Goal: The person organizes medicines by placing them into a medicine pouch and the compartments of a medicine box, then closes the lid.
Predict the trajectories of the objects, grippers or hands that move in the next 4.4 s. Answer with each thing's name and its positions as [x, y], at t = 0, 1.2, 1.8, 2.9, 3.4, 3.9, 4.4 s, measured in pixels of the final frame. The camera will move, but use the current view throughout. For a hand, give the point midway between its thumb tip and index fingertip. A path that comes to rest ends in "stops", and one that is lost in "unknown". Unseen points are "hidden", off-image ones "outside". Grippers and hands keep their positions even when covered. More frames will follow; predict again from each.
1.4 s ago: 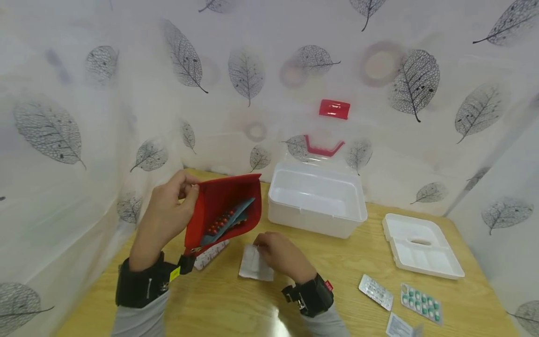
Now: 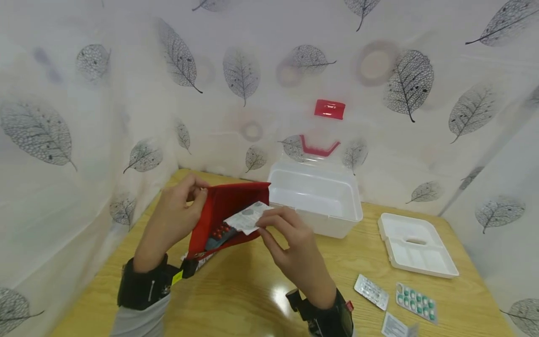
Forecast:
red zippered pouch: [227, 215] [223, 215] [213, 205] [213, 204] [210, 204] [211, 206] [213, 209]
white medicine sachet: [248, 217] [232, 212] [221, 202] [221, 202] [218, 202] [219, 205] [222, 207]
blister pack of orange capsules: [205, 255] [205, 255] [205, 255] [203, 250] [225, 253] [246, 254] [263, 252]
left hand: [208, 191] [201, 187] [184, 177] [183, 177] [180, 177] [183, 178] [188, 179]
right hand: [257, 230] [248, 244] [233, 244] [214, 242] [231, 241] [251, 244] [267, 243]

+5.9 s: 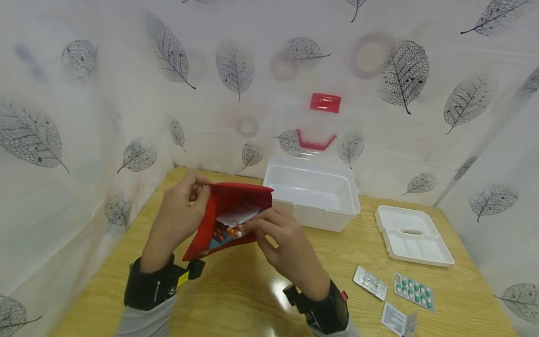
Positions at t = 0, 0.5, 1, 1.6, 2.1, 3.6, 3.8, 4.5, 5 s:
red zippered pouch: [227, 216] [225, 217] [227, 215] [224, 218] [229, 227] [238, 225] [238, 224] [238, 251] [233, 242]
blister pack of orange capsules: [239, 227] [228, 227] [232, 221] [231, 220] [241, 228] hidden hidden hidden hidden
left hand: [210, 188] [209, 189] [204, 186] [205, 189] [218, 200] [229, 241] [230, 242] [220, 249] [214, 230]
right hand: [248, 233] [232, 232] [225, 244] [202, 256] [207, 259] [233, 233] [236, 232] [250, 231] [263, 218]

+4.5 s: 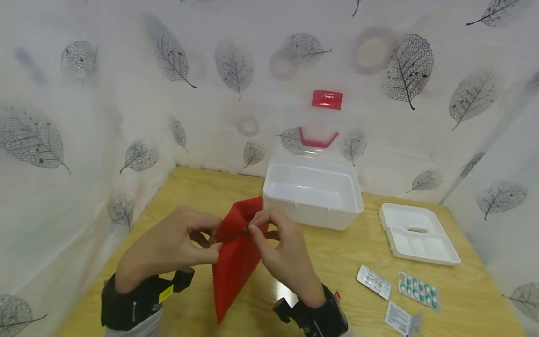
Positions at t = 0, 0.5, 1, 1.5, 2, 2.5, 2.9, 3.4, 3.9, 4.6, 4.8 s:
red zippered pouch: [237, 251] [233, 242] [235, 228] [242, 220] [267, 215] [284, 218] [283, 212] [311, 171] [320, 175] [316, 189] [316, 190]
left hand: [219, 249] [213, 230] [201, 217] [195, 204] [222, 206] [262, 215] [273, 195] [308, 151] [326, 158] [314, 179] [315, 187]
right hand: [250, 230] [263, 218] [288, 203] [311, 197] [319, 195] [317, 199] [326, 219] [379, 217] [420, 207] [410, 207] [409, 207]

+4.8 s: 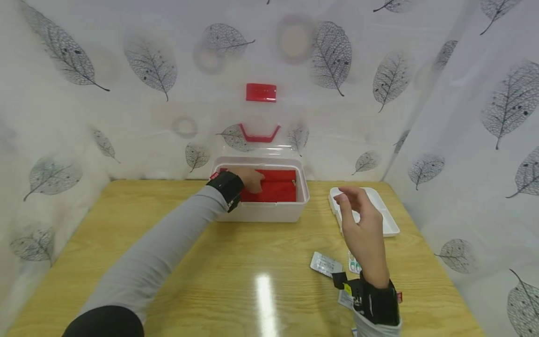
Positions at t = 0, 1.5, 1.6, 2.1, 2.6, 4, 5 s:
white compartment tray: [364, 212] [364, 212] [364, 211] [357, 217] [351, 223] [247, 262] [247, 262]
left hand: [261, 184] [342, 233] [345, 231] [336, 235] [326, 246] [217, 297] [216, 239]
right hand: [340, 193] [362, 237] [359, 237] [354, 241] [383, 239] [327, 266] [321, 262]

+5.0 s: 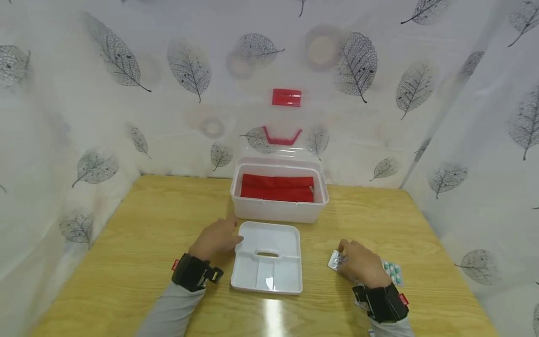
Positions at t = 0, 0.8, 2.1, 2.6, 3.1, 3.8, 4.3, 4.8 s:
silver blister pack: [339, 261] [320, 253] [287, 275] stops
blister pack of green capsules: [390, 272] [390, 272] [390, 272] [390, 272] [390, 272] [382, 269] [381, 266] [351, 249]
left hand: [239, 233] [237, 243] stops
right hand: [339, 262] [315, 243] [288, 265] [300, 256] [359, 251] [382, 271] [382, 270] [352, 256]

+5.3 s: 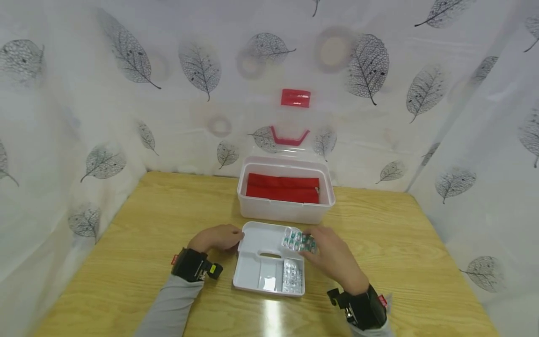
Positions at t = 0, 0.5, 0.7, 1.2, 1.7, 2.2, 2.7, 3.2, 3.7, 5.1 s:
blister pack of green capsules: [300, 241] [278, 236] [272, 237] stops
folded white and red packets: [387, 301] [387, 301] [387, 301] [387, 301] [387, 301] [387, 301] [387, 301] [377, 297] [373, 300] [309, 272]
right hand: [303, 245] [281, 241] [276, 241] [278, 241] [306, 267] [354, 286] [384, 293] [373, 298] [375, 304] [307, 271]

